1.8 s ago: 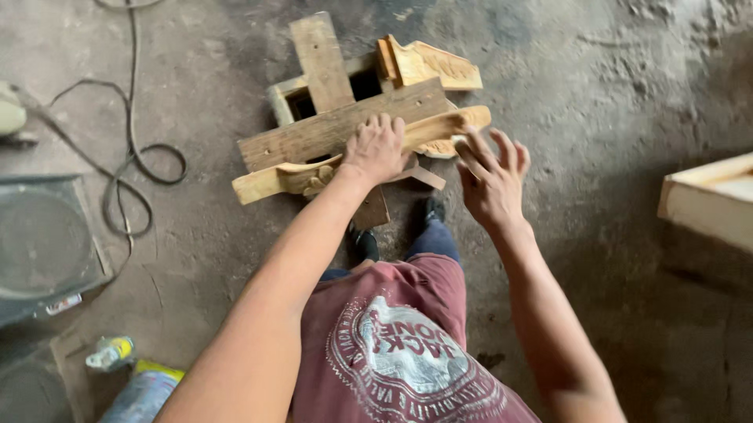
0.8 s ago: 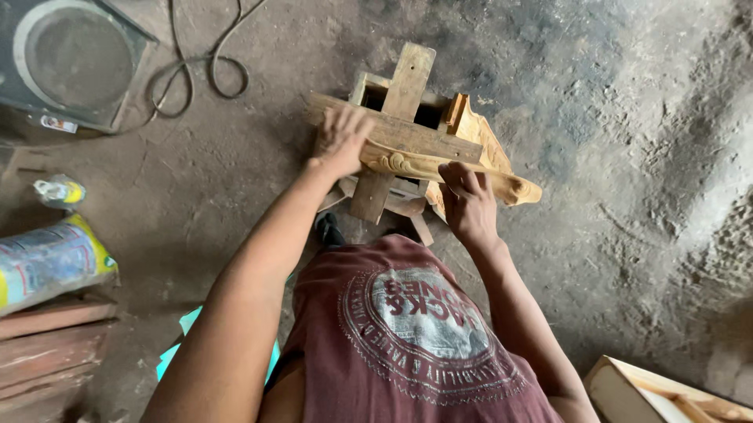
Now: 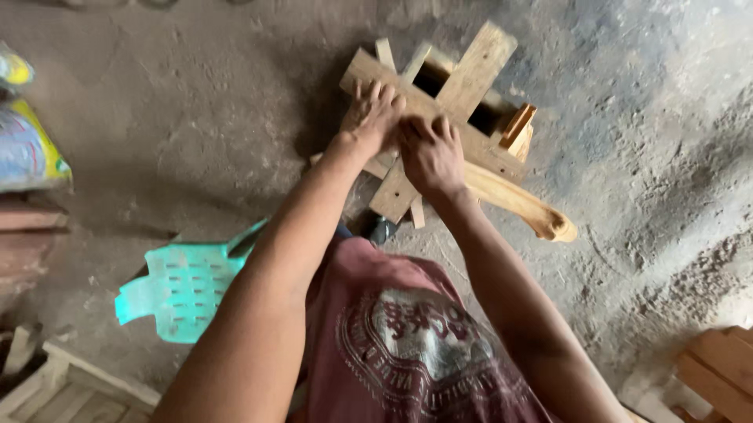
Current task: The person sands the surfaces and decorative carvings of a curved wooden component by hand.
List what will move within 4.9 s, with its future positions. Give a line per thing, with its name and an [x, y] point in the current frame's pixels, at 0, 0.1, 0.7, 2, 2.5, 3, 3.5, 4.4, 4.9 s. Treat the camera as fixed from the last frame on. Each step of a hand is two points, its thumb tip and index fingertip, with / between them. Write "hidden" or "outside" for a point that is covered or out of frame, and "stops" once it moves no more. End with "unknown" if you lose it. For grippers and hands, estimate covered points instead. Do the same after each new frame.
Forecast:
curved carved wooden leg: [464, 175] [462, 176] [465, 172] [460, 183] [464, 177] [467, 179] [467, 182] [469, 191] [469, 204]
left hand: [386, 138]/[392, 104] [384, 135]/[391, 101] [392, 140]/[398, 100] [385, 106]/[401, 87] [388, 117]/[406, 84] [381, 110]/[402, 86] [392, 124]/[400, 100] [393, 133]/[400, 109] [389, 131]/[406, 104]
right hand: [401, 141]/[399, 127] [419, 164]/[413, 142] [406, 127]/[407, 119] [424, 170]/[420, 151] [405, 133]/[404, 118] [421, 162]/[419, 136] [406, 156]/[403, 137] [426, 169]/[423, 139] [435, 191]/[438, 160]

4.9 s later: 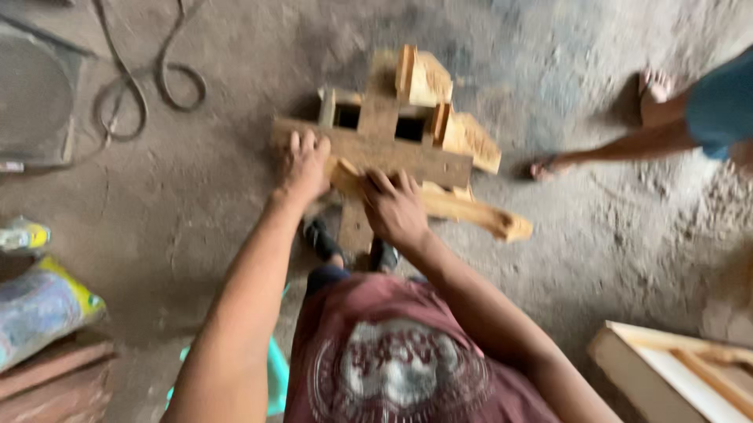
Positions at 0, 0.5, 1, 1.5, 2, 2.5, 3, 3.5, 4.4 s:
curved carved wooden leg: [421, 201] [409, 196] [409, 203] [400, 182] [401, 173] [410, 171] [395, 175] [389, 178] [380, 185]
left hand: [321, 165]/[324, 136] [323, 166]/[322, 141] [323, 172]/[320, 147] [319, 161]/[322, 134] [315, 162]/[315, 125] [320, 158]/[324, 127] [324, 175]/[320, 141] [322, 176]/[318, 144] [350, 204]/[344, 167]
right hand: [368, 205]/[359, 177] [337, 181]/[332, 160] [345, 194]/[329, 172] [389, 203]/[369, 182] [394, 191]/[385, 169] [412, 203]/[396, 176] [394, 205]/[383, 175] [371, 211]/[384, 172] [391, 216]/[382, 190]

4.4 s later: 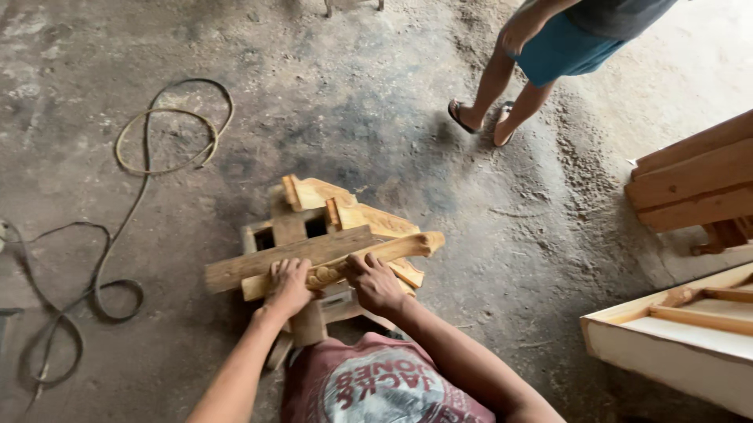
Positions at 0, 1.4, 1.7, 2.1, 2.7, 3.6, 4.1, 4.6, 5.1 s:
curved carved wooden leg: [344, 268] [354, 269] [352, 264] [357, 269] [353, 268] [352, 266] [354, 267] [361, 268] [331, 265]
folded piece of sandpaper: hidden hidden hidden hidden hidden hidden hidden [459, 314] [404, 339]
left hand: [324, 294]/[309, 265] [292, 244]/[286, 257] [290, 243]/[287, 256] [293, 243]/[289, 256] [295, 245]/[290, 258] [294, 245]/[290, 258] [290, 247]/[286, 261] [324, 298]/[309, 271] [298, 329]/[282, 310]
right hand: [358, 287]/[342, 268] [395, 256]/[384, 247] [382, 257]/[367, 252] [372, 261]/[364, 259] [360, 272]/[346, 267] [348, 277]/[330, 261] [376, 275]/[363, 265] [444, 317]/[447, 303] [392, 346]/[393, 330]

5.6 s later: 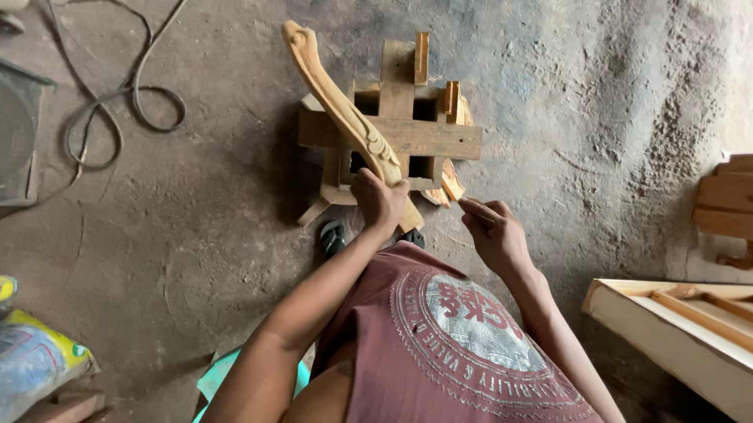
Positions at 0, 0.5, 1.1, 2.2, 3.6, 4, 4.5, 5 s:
curved carved wooden leg: [355, 127] [367, 127] [424, 130] [414, 134] [421, 124] stops
folded piece of sandpaper: [478, 210] [488, 218] [503, 205] [486, 113] hidden hidden [501, 114] [474, 105]
left hand: [401, 182]/[374, 175] [361, 156]/[361, 122] [410, 144]/[411, 128] [418, 140]/[418, 122] [419, 144]/[414, 124] [421, 137]/[416, 121] [420, 137]/[414, 119] [411, 137]/[410, 122]
right hand: [467, 220]/[464, 203] [477, 224]/[472, 211] [491, 215]/[491, 194] [470, 118]/[471, 132] [470, 109]/[467, 115] [476, 100]/[475, 111] [490, 111]/[483, 115] [449, 129]/[448, 126]

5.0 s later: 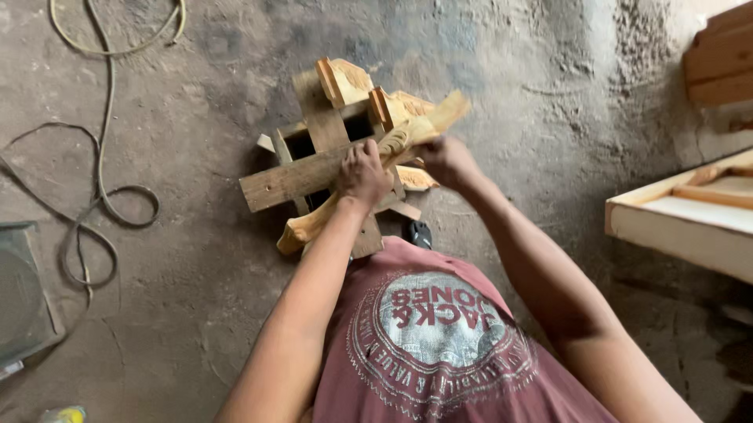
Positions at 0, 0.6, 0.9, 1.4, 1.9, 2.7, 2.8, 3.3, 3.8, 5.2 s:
curved carved wooden leg: [379, 162] [375, 167] [378, 173] [378, 177] [379, 182] [358, 180] [364, 183] [410, 178] [410, 178] [395, 166]
folded piece of sandpaper: [429, 125] [393, 125] hidden hidden hidden [473, 184] [466, 199] [475, 246] [416, 225] hidden
left hand: [379, 173]/[374, 159] [385, 173]/[375, 158] [389, 182]/[380, 162] [390, 180]/[379, 160] [391, 187]/[380, 169] [357, 190]/[358, 166] [371, 195]/[364, 157] [492, 275]/[463, 236] [432, 236]/[429, 231] [352, 207]/[346, 187]
right hand: [412, 156]/[411, 151] [395, 123]/[402, 126] [403, 149]/[402, 141] [406, 151]/[401, 135] [404, 140]/[403, 140] [473, 194]/[470, 184] [471, 204]/[470, 197] [477, 259]/[466, 226] [418, 206]/[432, 204] [406, 136]/[413, 150]

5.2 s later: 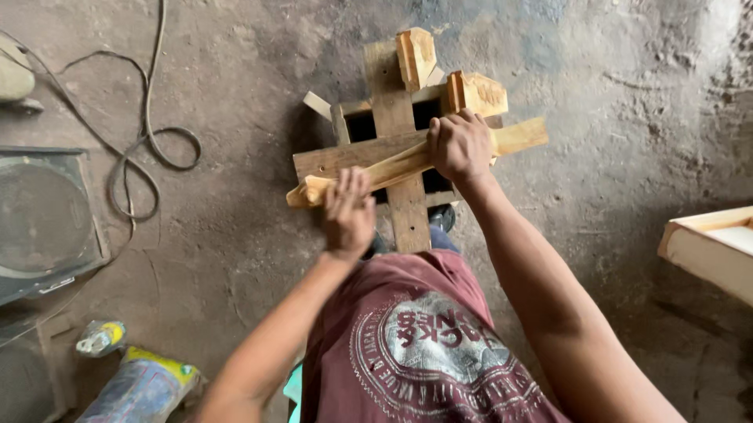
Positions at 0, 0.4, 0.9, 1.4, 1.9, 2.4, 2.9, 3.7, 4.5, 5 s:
left hand: [366, 192]/[363, 172] [361, 198]/[360, 176] [397, 174]/[400, 159] [421, 171]/[421, 151] [408, 174]/[412, 159] [380, 183]/[387, 173] [325, 206]/[338, 194] [341, 188]/[338, 169] [323, 194]/[329, 175] [358, 191]/[358, 173]
right hand: [434, 125]/[440, 140] [436, 127]/[441, 140] [436, 125]/[442, 138] [437, 122]/[442, 136] [438, 127]/[443, 140] [439, 127]/[444, 139] [442, 128]/[445, 139] [447, 128]/[449, 140] stops

